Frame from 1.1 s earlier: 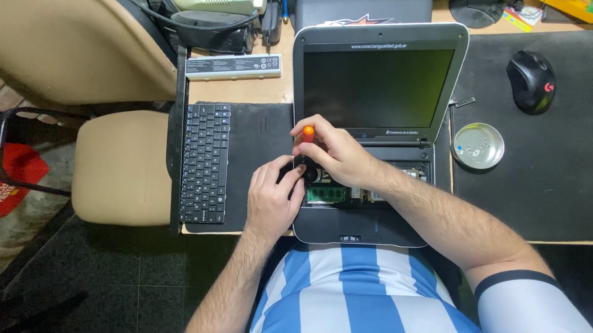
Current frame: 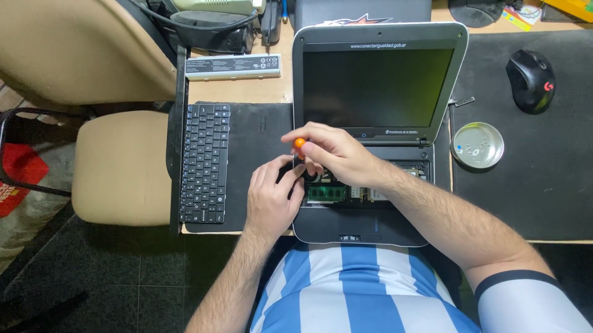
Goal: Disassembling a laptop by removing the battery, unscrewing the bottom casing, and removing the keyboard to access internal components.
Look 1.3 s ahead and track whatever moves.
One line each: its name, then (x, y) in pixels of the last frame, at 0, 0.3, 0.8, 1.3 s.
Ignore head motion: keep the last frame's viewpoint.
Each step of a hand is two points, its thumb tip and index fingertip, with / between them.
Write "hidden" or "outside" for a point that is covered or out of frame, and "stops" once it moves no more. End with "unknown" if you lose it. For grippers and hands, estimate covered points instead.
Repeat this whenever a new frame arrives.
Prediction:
orange-handled screwdriver: (300, 148) (298, 145) (305, 140) (313, 136)
right hand: (303, 146)/(287, 141) (300, 147)/(289, 138) (300, 148)/(291, 134) (306, 144)/(298, 131)

